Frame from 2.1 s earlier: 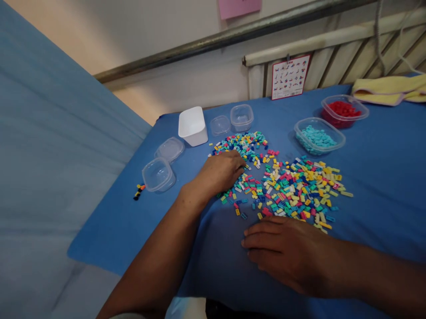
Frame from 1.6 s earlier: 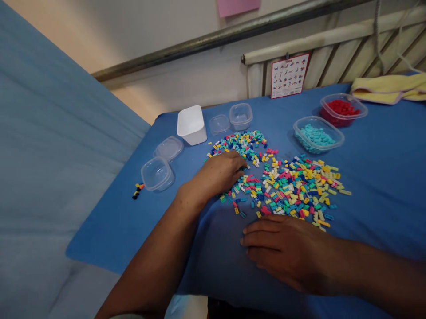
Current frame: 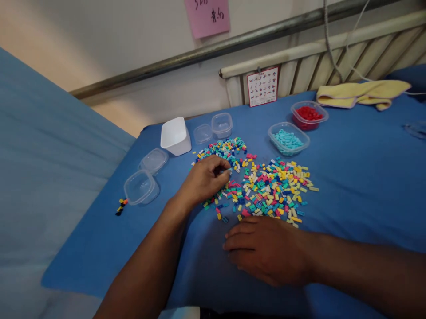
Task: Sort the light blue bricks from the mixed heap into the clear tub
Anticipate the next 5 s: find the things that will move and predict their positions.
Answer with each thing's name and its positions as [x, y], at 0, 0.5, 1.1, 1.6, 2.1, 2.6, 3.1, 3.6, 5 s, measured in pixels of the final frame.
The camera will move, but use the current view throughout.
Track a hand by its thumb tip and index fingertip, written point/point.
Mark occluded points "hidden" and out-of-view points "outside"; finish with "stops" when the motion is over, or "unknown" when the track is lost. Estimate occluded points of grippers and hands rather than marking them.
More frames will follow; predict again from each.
light blue brick: [228, 171] [279, 143] hidden hidden hidden hidden hidden hidden hidden
left hand: [228, 173]/[229, 172] [277, 146]/[283, 148] [288, 140]/[292, 147] [226, 153]/[231, 153] [206, 177]/[210, 177] [208, 181]/[212, 182] [206, 180]/[209, 179] [207, 184]/[211, 175] [213, 181]/[212, 178]

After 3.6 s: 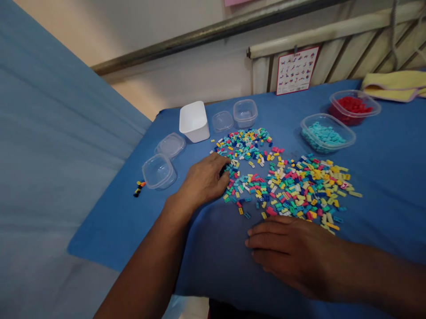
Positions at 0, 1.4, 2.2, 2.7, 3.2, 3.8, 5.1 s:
left hand: [227, 173]/[231, 164] [233, 171]/[231, 167] [233, 171]/[232, 169] [234, 169]/[239, 171] [236, 169]/[248, 163] [235, 171]/[242, 167] [233, 171]/[240, 170]

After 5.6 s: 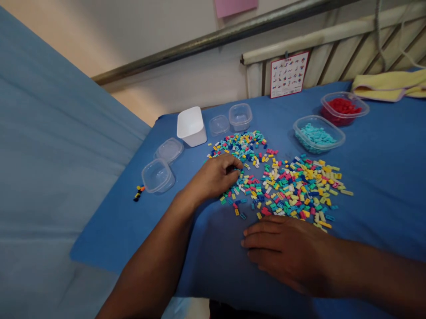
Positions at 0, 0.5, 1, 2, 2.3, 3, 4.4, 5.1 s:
light blue brick: [238, 170] [287, 149] hidden hidden hidden hidden hidden hidden
left hand: [237, 174]/[243, 171] [282, 151]/[289, 150] [310, 115]/[321, 116] [212, 176]/[219, 176] [212, 180]/[218, 179] [232, 180]/[233, 181] [235, 181]/[236, 185] [240, 181]/[239, 185]

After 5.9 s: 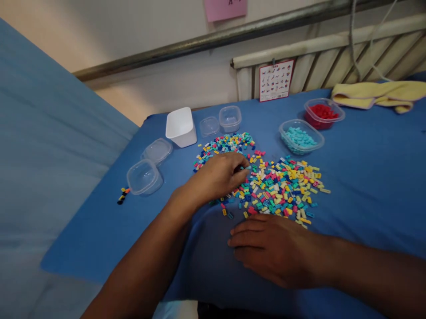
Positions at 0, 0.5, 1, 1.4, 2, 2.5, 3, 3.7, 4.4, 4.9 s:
left hand: [247, 172]/[248, 171] [298, 125]/[299, 120] [236, 163]/[235, 166] [216, 190]/[221, 192] [215, 186]/[217, 188] [223, 191]/[223, 195] [236, 187]/[237, 191] [234, 184]/[237, 183] [233, 187]/[232, 193] [228, 178]/[234, 176]

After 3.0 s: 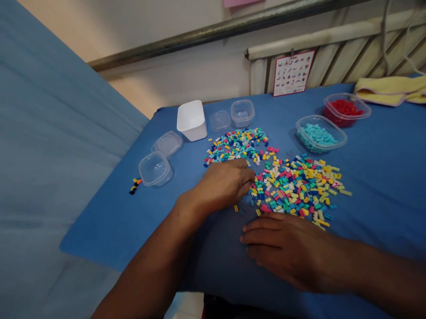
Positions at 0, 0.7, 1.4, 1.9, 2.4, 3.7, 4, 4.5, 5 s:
light blue brick: hidden hidden hidden [244, 171] [305, 148] hidden hidden hidden hidden
left hand: [249, 182]/[248, 187] [246, 179]/[248, 179] [245, 182]/[243, 188] [240, 173]/[246, 171] [298, 148]/[303, 148] [206, 202]/[209, 192] [206, 201]/[209, 192] [216, 204]/[212, 182] [233, 216]/[219, 181]
right hand: [259, 264]/[249, 260] [258, 264]/[250, 261] [260, 264]/[251, 261] [260, 263]/[251, 260] [260, 261]/[247, 254] [273, 213]/[259, 206] [331, 220]/[327, 192] [345, 222]/[347, 193] [341, 219]/[345, 187]

